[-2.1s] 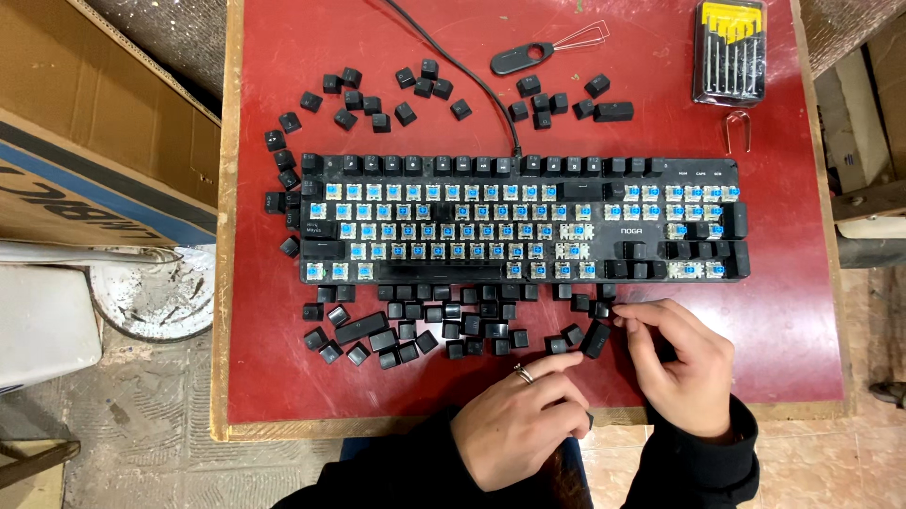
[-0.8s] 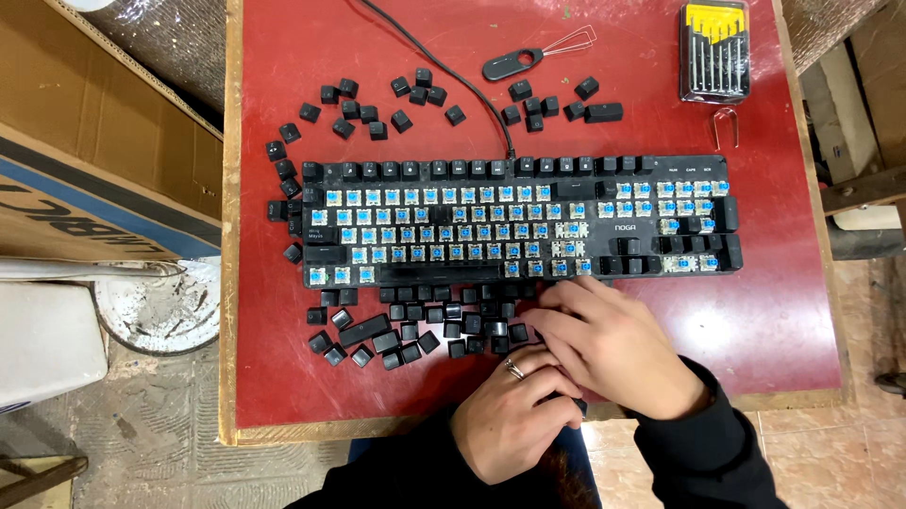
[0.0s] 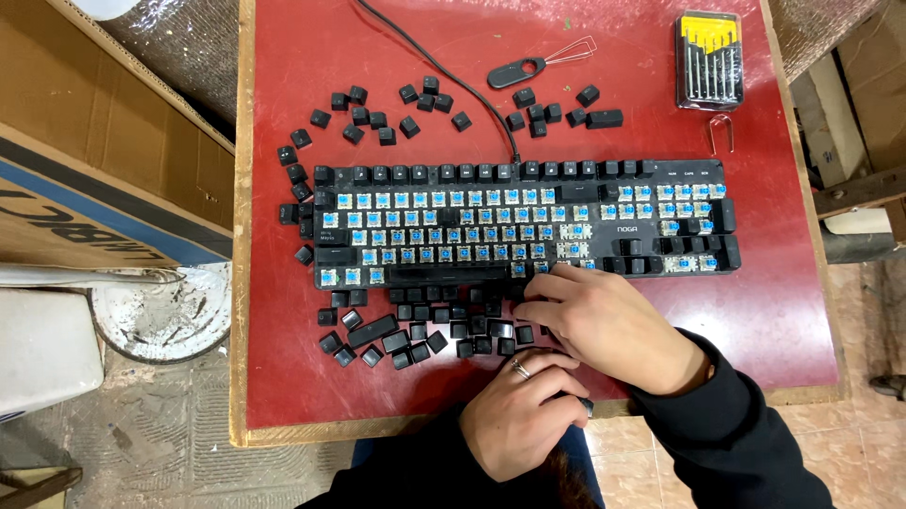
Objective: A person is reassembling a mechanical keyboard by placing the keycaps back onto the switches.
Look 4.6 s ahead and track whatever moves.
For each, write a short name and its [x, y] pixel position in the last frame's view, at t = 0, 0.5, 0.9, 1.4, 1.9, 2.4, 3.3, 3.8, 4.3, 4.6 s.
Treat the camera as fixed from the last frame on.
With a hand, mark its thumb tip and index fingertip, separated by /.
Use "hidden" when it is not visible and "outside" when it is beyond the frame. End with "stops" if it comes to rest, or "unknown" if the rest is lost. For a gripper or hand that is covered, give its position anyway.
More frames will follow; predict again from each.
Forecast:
black keycap: hidden hidden hidden [701, 211] [692, 217] [677, 224] stops
right hand: [539, 317]/[518, 314] [530, 315]/[530, 311] [543, 309]/[542, 302] [694, 223]/[699, 203] [689, 231]/[688, 209] [680, 240]/[674, 216] [675, 230]/[675, 214] [672, 226]/[668, 220] [692, 220]/[684, 205] [683, 222]/[676, 211]

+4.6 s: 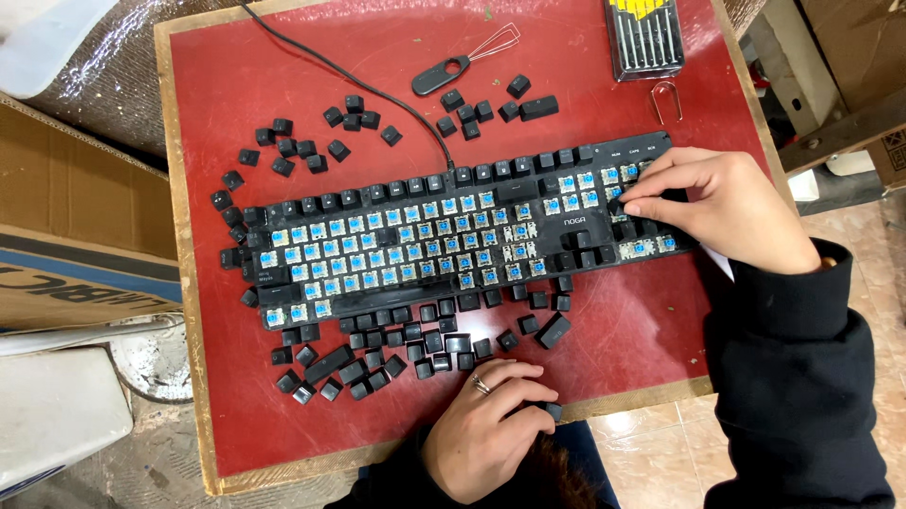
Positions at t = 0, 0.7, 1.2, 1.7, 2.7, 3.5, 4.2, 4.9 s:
left hand: [538, 413]/[544, 428] [540, 413]/[545, 428] [540, 413]/[545, 428] [540, 416]/[547, 430] [540, 416]/[545, 431] [541, 415]/[547, 428] [541, 415]/[546, 432] [556, 419]/[552, 429]
right hand: [628, 207]/[620, 197] [629, 219]/[622, 212] [625, 226]/[616, 214] [628, 225]/[621, 204] [619, 212]/[617, 212] [490, 313]/[493, 306] [491, 324]/[496, 303] [645, 190]/[651, 170]

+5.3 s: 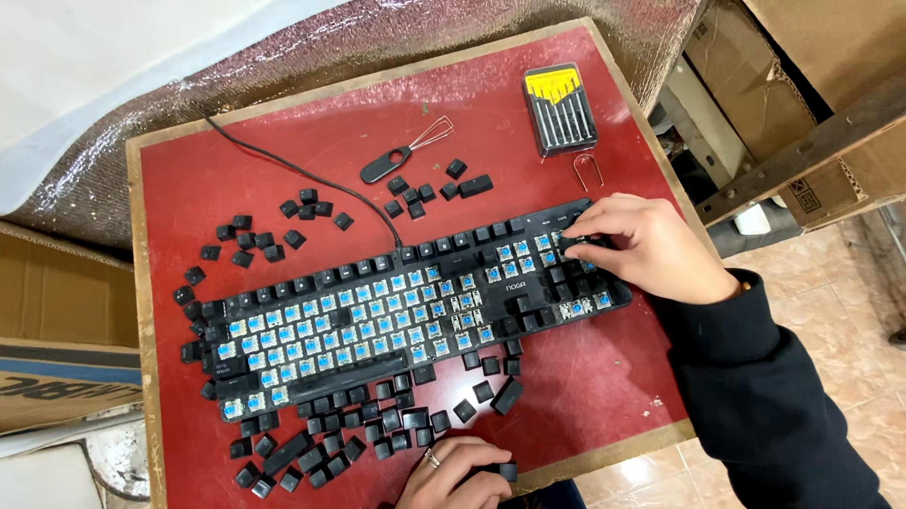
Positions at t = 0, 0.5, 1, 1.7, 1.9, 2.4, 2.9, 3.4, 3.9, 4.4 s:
black keycap: [566, 242] [589, 230] [564, 253] [543, 261] stops
right hand: [570, 255]/[565, 237] [584, 243]/[584, 229] [565, 262]/[564, 247] [552, 269]/[545, 256] [552, 267]/[544, 255] [552, 258]/[545, 251] [549, 256]/[546, 252] [549, 258]/[542, 250] [549, 273]/[542, 253] [555, 261]/[549, 249]

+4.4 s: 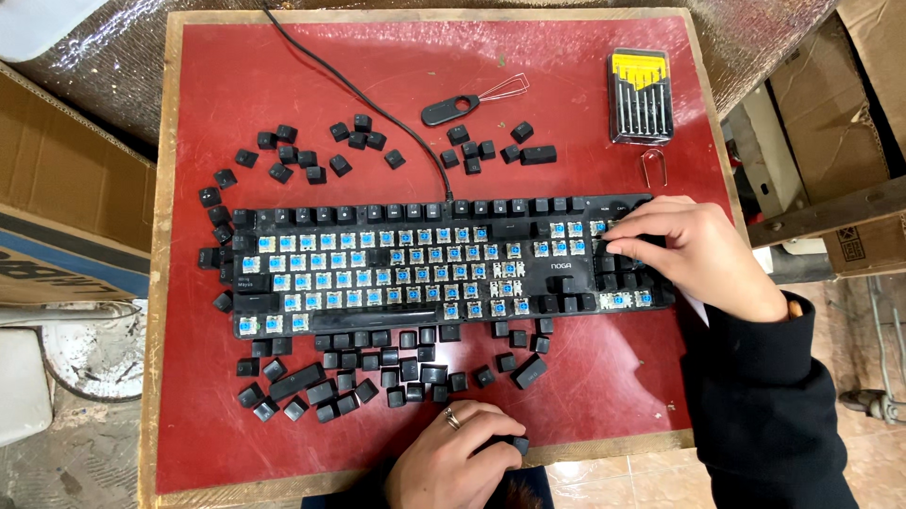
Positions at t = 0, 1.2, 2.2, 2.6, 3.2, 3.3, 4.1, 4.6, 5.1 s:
black keycap: [520, 445] [518, 445] [518, 444] [520, 443] [445, 450] [418, 449] [367, 411] stops
left hand: [512, 450]/[513, 463] [512, 453]/[514, 462] [503, 451]/[511, 464] [500, 448]/[508, 466] [418, 475]/[422, 484] [386, 472]/[392, 483] [324, 436]/[330, 433] [170, 203]/[183, 158] [229, 164]/[237, 154]
right hand: [611, 250]/[606, 237] [610, 240]/[604, 235] [610, 251]/[603, 235] [609, 266]/[603, 238] [565, 272]/[565, 271] [527, 290]/[528, 287] [460, 305]/[458, 299] [456, 344]/[459, 318] [463, 336]/[463, 317]

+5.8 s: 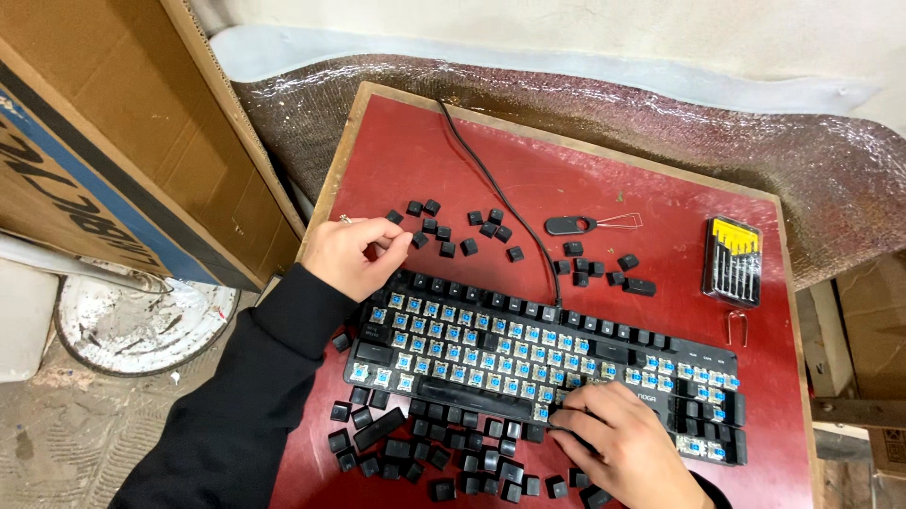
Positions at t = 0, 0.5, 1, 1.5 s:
black mechanical keyboard with blue switches: [549, 365] [549, 365] [546, 351] [557, 339]
left hand: [403, 235]/[400, 249] [417, 250]/[413, 249] [398, 222]/[386, 239] [402, 226]/[399, 237]
right hand: [553, 433]/[553, 424] [553, 427]/[558, 425] [552, 416]/[559, 409] [559, 405]/[561, 395]

